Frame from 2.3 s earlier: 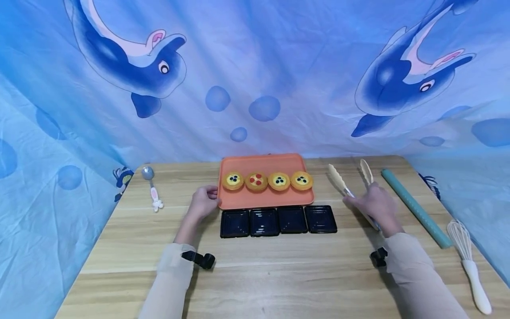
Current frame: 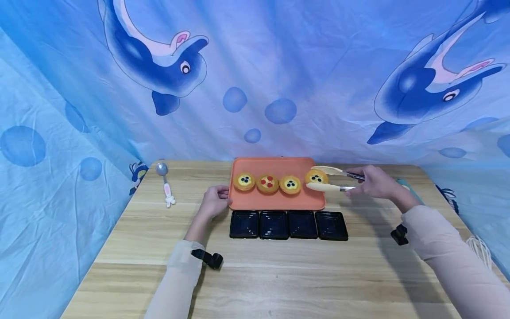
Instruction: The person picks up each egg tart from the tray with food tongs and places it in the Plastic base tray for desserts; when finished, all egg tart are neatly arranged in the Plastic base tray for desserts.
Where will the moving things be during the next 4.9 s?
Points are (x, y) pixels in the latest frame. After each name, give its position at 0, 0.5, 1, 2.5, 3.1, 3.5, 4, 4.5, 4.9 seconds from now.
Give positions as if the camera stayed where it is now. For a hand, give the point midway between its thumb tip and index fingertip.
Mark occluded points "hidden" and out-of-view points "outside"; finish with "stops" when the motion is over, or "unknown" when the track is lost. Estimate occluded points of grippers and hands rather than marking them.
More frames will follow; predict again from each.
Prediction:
metal food tongs with cream tips: (347, 182) (359, 182) (373, 204) (374, 222) (355, 191) (326, 182) (317, 183) stops
egg tart with blueberries: (316, 178) (324, 179) (335, 201) (333, 221) stops
right hand: (344, 183) (356, 183) (370, 205) (368, 221) (352, 191) (323, 182) (314, 185) stops

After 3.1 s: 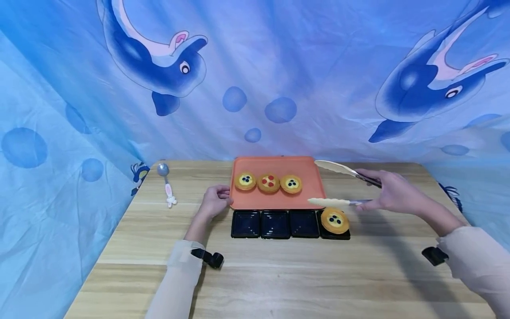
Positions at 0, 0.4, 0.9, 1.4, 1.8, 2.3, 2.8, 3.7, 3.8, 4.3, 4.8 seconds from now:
metal food tongs with cream tips: (357, 190) (328, 181) (319, 183) (318, 185) (318, 185) (326, 179) (335, 185) (337, 212) (338, 214) (337, 216) (340, 205)
egg tart with blueberries: (291, 184) (291, 184) (291, 184) (291, 184) (291, 184) (298, 177) (303, 185) (305, 213) (304, 215) (305, 218) (304, 220)
right hand: (354, 190) (324, 181) (315, 184) (315, 188) (315, 188) (323, 181) (331, 187) (334, 214) (333, 215) (333, 218) (336, 205)

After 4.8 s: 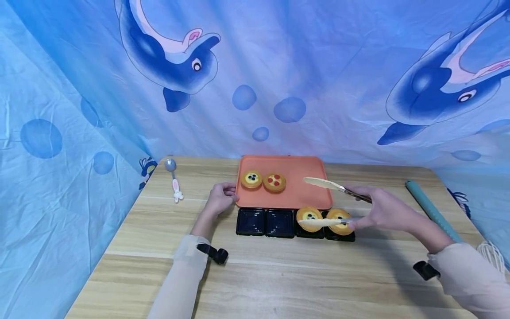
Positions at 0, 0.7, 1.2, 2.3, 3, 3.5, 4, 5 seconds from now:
metal food tongs with cream tips: (346, 206) (316, 177) (303, 181) (300, 183) (309, 177) (315, 193) (311, 211) (311, 217)
egg tart with red berries: (274, 183) (274, 183) (274, 183) (276, 180) (280, 175) (282, 193) (280, 211) (279, 220)
right hand: (342, 206) (311, 177) (299, 182) (297, 184) (306, 180) (311, 196) (307, 212) (306, 218)

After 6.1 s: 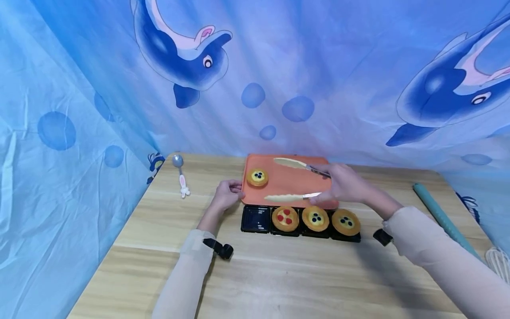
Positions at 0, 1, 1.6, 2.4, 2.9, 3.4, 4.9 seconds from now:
metal food tongs with cream tips: (309, 182) (280, 178) (285, 175) (296, 180) (293, 197) (284, 209) (349, 189)
egg tart with blueberries: (257, 177) (257, 177) (261, 173) (267, 178) (261, 197) (255, 211) (253, 215)
right hand: (305, 184) (276, 181) (280, 177) (293, 182) (288, 198) (279, 211) (346, 190)

